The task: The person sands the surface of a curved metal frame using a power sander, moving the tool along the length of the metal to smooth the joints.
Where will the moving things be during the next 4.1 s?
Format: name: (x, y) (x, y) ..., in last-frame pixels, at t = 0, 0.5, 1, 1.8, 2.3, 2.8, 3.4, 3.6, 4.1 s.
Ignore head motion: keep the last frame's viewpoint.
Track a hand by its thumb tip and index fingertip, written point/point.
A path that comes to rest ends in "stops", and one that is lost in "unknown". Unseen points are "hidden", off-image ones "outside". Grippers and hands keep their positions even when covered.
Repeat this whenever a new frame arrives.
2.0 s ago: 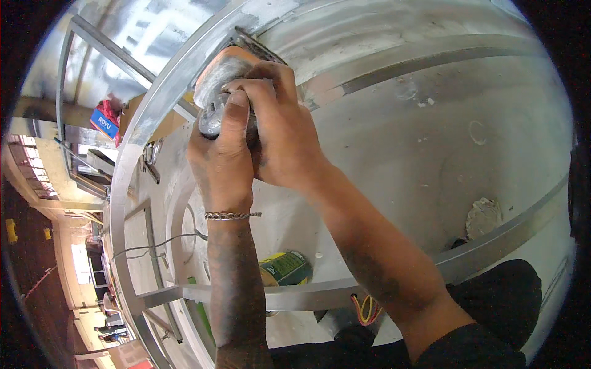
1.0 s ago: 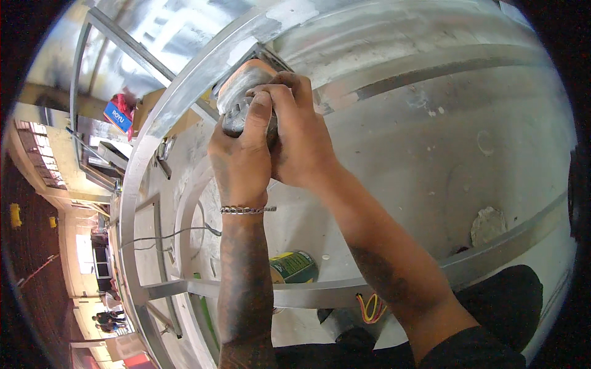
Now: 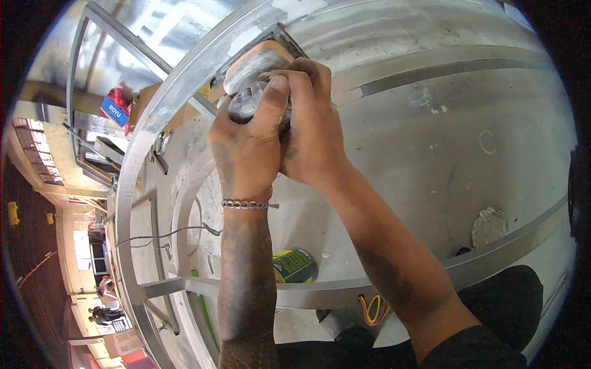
orange and gray power sander: (257, 78) (254, 78) (254, 78) (245, 77) (244, 77) (241, 79) (230, 86) (235, 80) (242, 80)
left hand: (278, 76)/(265, 88) (279, 77)/(262, 87) (285, 76)/(263, 86) (261, 76)/(254, 84) (260, 75)/(255, 84) (256, 75)/(252, 84) (240, 82)/(241, 91) (245, 79)/(246, 83) (257, 76)/(250, 85)
right hand: (262, 120)/(274, 73) (261, 119)/(275, 72) (259, 121)/(275, 70) (258, 125)/(265, 75) (256, 123)/(264, 74) (257, 122)/(258, 74) (250, 131)/(249, 83) (252, 125)/(257, 77) (255, 122)/(263, 73)

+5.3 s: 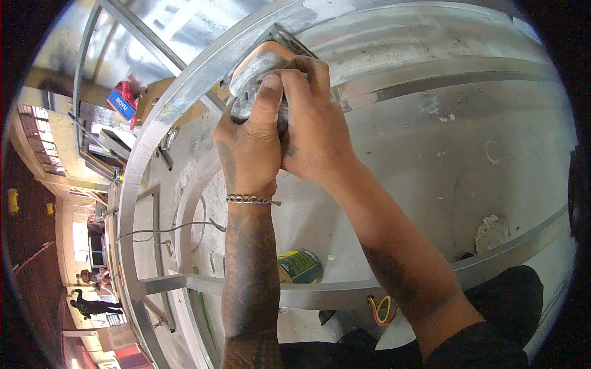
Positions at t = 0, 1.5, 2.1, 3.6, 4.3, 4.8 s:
orange and gray power sander: (259, 77) (283, 66) (294, 67) (341, 40) (298, 65) (292, 69)
left hand: (271, 75)/(268, 83) (318, 65)/(291, 75) (334, 66)/(299, 69) (385, 54)/(322, 56) (328, 73)/(288, 82) (319, 77)/(284, 82)
right hand: (270, 123)/(278, 75) (285, 111)/(313, 59) (290, 115)/(322, 61) (335, 89)/(381, 45) (302, 111)/(325, 59) (291, 114)/(316, 63)

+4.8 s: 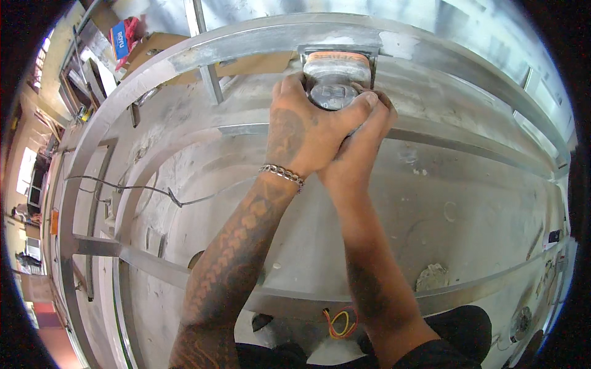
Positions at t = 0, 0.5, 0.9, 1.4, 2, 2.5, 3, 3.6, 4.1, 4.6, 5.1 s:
orange and gray power sander: (336, 77) (335, 77) (373, 79) (380, 76) (370, 73) (361, 71) (376, 74) (368, 77) (384, 79) (376, 77) (374, 76)
left hand: (357, 96)/(316, 85) (366, 102)/(315, 86) (404, 112)/(345, 77) (412, 107)/(360, 77) (406, 98)/(352, 77) (401, 98)/(342, 79) (411, 103)/(346, 78) (396, 99)/(354, 84) (416, 112)/(356, 84) (413, 108)/(351, 83) (409, 103)/(348, 84)
right hand: (313, 116)/(362, 84) (313, 116)/(363, 88) (342, 114)/(396, 102) (347, 114)/(409, 99) (334, 114)/(402, 92) (333, 110)/(392, 85) (345, 108)/(402, 93) (337, 115)/(397, 92) (353, 112)/(409, 100) (343, 114)/(405, 97) (344, 114)/(402, 94)

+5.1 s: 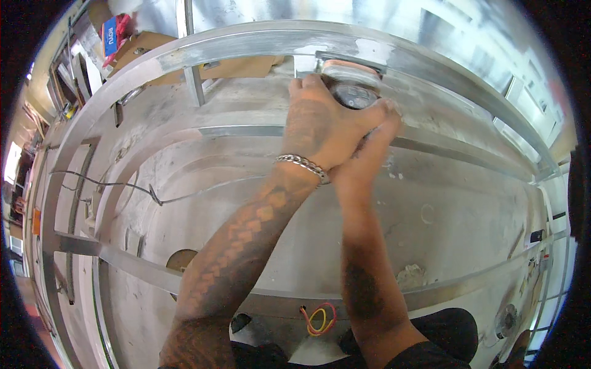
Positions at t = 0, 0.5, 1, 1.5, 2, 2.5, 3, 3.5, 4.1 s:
orange and gray power sander: (352, 82) (354, 84) (349, 80) (355, 80) (320, 77) (328, 80) (340, 80) (312, 78) (274, 80)
left hand: (383, 107)/(326, 89) (386, 113)/(328, 89) (374, 103)/(329, 87) (380, 104)/(333, 83) (347, 92)/(303, 81) (352, 99)/(311, 82) (367, 105)/(325, 83) (339, 92)/(298, 84) (278, 78)/(252, 83)
right hand: (321, 117)/(378, 99) (325, 118)/(382, 103) (317, 116)/(378, 99) (319, 110)/(376, 98) (300, 114)/(354, 87) (299, 116)/(357, 96) (302, 114)/(361, 97) (291, 116)/(339, 85) (265, 117)/(288, 84)

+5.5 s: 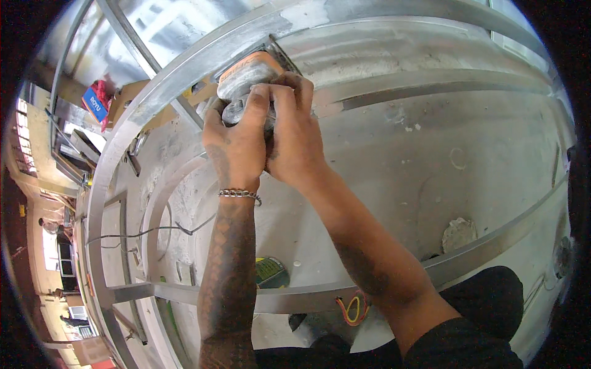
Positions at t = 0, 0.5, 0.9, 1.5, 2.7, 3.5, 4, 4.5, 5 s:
orange and gray power sander: (248, 87) (237, 83) (253, 85) (246, 90) (259, 75) (315, 56) (267, 73) (270, 95) (278, 97)
left hand: (262, 85)/(233, 94) (249, 80)/(227, 92) (269, 82)/(236, 95) (264, 86)/(231, 99) (285, 72)/(252, 86) (350, 67)/(292, 64) (295, 76)/(259, 80) (294, 104)/(247, 105) (309, 107)/(255, 104)
right hand: (253, 127)/(267, 84) (247, 123)/(259, 81) (255, 122)/(273, 80) (248, 128)/(269, 82) (253, 118)/(290, 71) (297, 103)/(354, 62) (273, 115)/(300, 68) (269, 134)/(295, 94) (278, 135)/(304, 99)

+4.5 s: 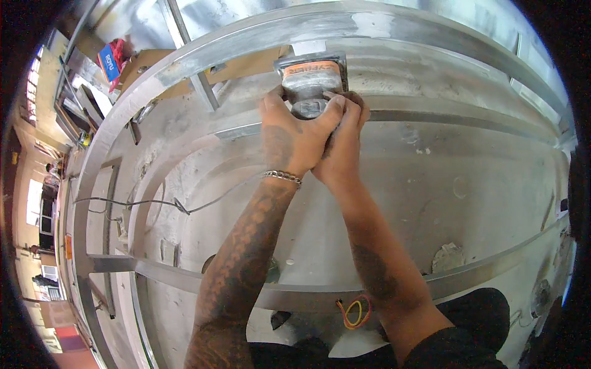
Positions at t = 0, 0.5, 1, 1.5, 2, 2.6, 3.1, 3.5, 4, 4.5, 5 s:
orange and gray power sander: (311, 87) (318, 91) (329, 91) (348, 76) (354, 76) (354, 75) (357, 76) (359, 79) (368, 71) (360, 72) (351, 81)
left hand: (335, 100)/(283, 91) (349, 107)/(293, 92) (364, 102)/(305, 99) (391, 94)/(324, 89) (405, 92)/(329, 88) (407, 92)/(331, 82) (405, 91)/(335, 79) (405, 101)/(336, 84) (423, 102)/(354, 74) (417, 96)/(345, 73) (380, 85)/(323, 81)
right hand: (300, 124)/(337, 91) (308, 128)/(342, 99) (331, 125)/(354, 92) (361, 105)/(375, 64) (374, 91)/(376, 62) (381, 88)/(376, 59) (384, 82)/(377, 60) (378, 91)/(377, 61) (389, 75)/(378, 60) (396, 72)/(371, 49) (369, 100)/(377, 73)

